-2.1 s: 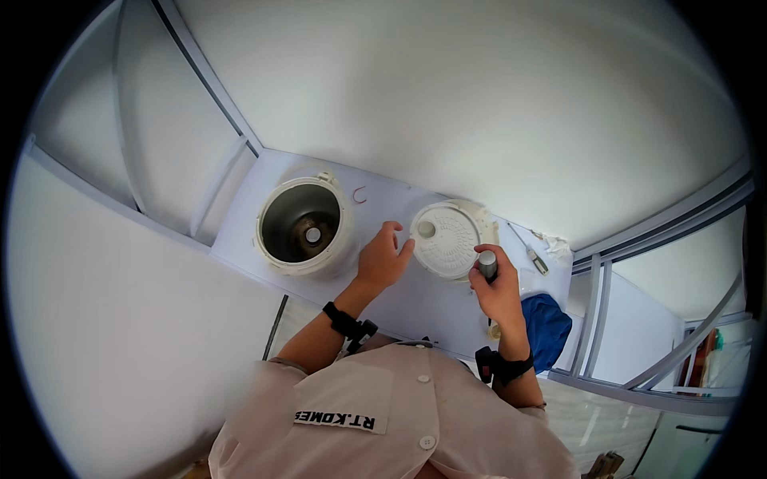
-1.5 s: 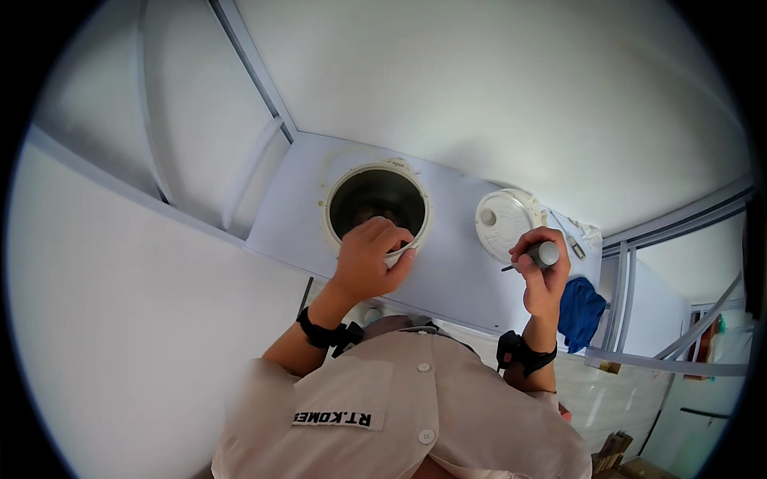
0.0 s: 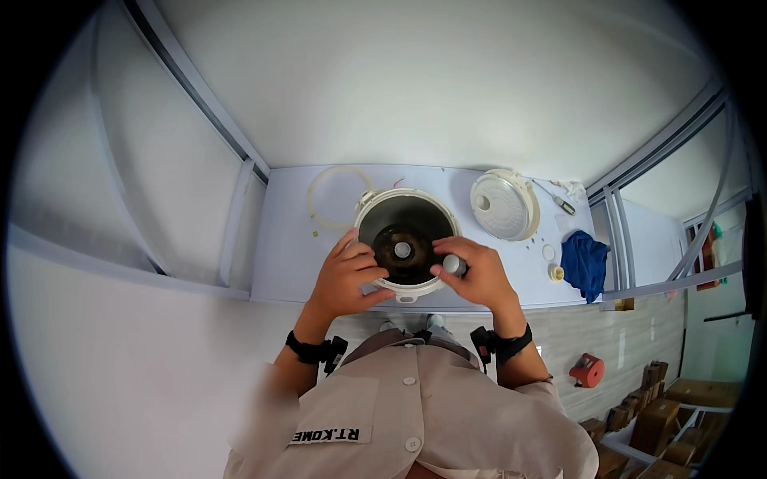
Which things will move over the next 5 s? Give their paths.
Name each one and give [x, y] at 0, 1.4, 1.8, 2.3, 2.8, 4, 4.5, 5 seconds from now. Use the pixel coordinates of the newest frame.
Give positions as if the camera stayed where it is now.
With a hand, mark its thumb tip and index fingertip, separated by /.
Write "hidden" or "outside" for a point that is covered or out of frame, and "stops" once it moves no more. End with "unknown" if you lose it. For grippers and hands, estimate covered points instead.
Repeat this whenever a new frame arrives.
white rice cooker body: [406, 243] [432, 241] [438, 239] [441, 244] [441, 244] [440, 246] [433, 240] [439, 237]
gray-handled screwdriver: [452, 265] [478, 271] [498, 255] [517, 272] [519, 269] [488, 254] [500, 244] [518, 295]
white plastic cooker rim ring: [406, 243] [432, 241] [437, 238] [395, 244] [434, 242] [438, 246] [433, 240] [439, 235]
left hand: [392, 294]/[384, 276] [411, 295]/[410, 275] [430, 299]/[418, 282] [411, 294]/[394, 291] [425, 311]/[407, 283] [421, 292]/[416, 264] [424, 302]/[419, 267] [459, 298]/[450, 265]
right hand: [432, 270]/[437, 252] [458, 277]/[466, 264] [479, 252]/[495, 238] [492, 263]/[500, 250] [494, 259]/[503, 246] [478, 258]/[480, 224] [482, 230]/[493, 225] [510, 273]/[510, 266]

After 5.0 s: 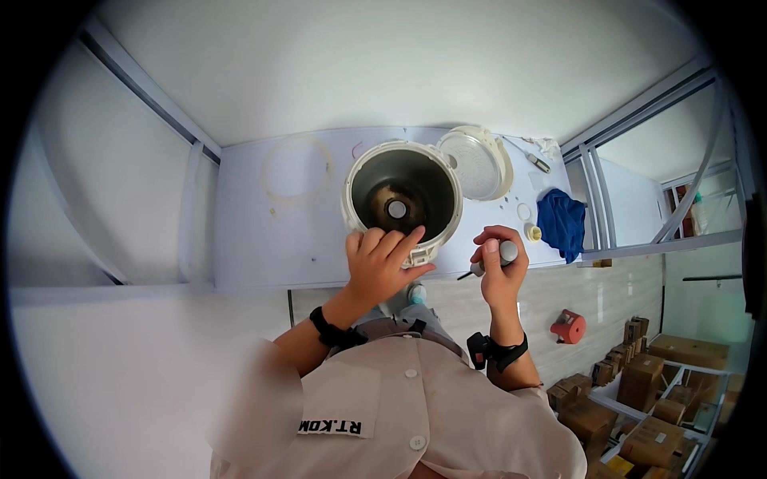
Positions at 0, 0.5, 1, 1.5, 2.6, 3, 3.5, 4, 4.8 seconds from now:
gray-handled screwdriver: [494, 260] [505, 294] [502, 322] [477, 332] [425, 321] [423, 321] [427, 318] [422, 314] [421, 311]
left hand: [429, 265]/[417, 232] [456, 295]/[452, 289] [464, 293]/[466, 287] [443, 286]/[445, 276] [414, 273]/[408, 281] [414, 273]/[406, 280] [414, 269]/[408, 278] stops
right hand: [483, 237]/[483, 229] [541, 285]/[522, 275] [516, 344]/[522, 326] [483, 364]/[493, 340] [422, 353]/[437, 332] [418, 356]/[435, 333] [423, 351]/[437, 331] [419, 347]/[433, 327] [421, 340]/[435, 315]

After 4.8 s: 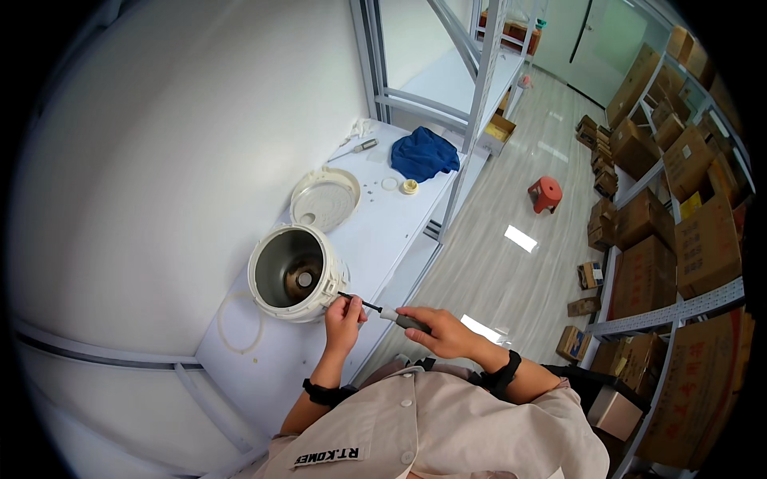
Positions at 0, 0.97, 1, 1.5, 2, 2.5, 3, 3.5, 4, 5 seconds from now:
left hand: [356, 297]/[361, 306] [357, 298]/[362, 308] [357, 298]/[363, 308] [359, 299]/[363, 306] [359, 298]/[364, 307] [364, 299]/[370, 305] [380, 303]/[387, 311] stops
right hand: [407, 333]/[397, 309] [407, 325]/[398, 315] [409, 320]/[398, 317] [403, 335]/[402, 325] [407, 339]/[402, 311] [411, 328]/[403, 316] [422, 312]/[410, 314] [414, 330]/[414, 313] [414, 328]/[408, 310] [413, 322]/[412, 308]

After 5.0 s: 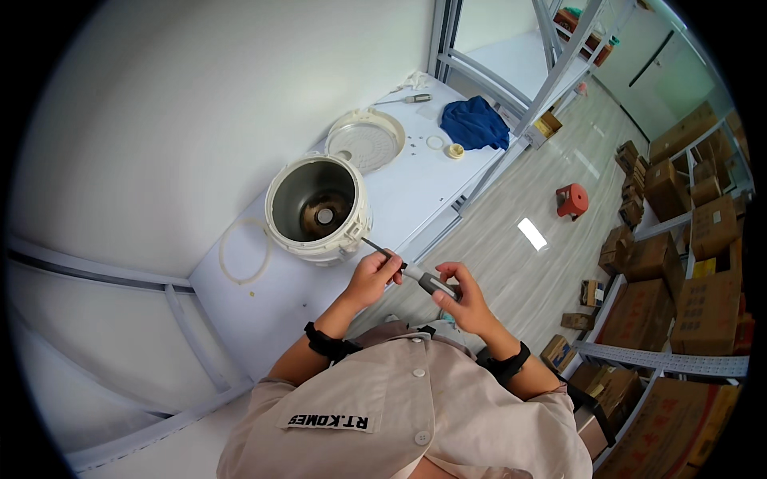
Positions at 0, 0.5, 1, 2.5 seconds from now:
left hand: [396, 258]/[401, 268] [399, 259]/[404, 266] [397, 259]/[400, 270] [360, 240]/[377, 238]

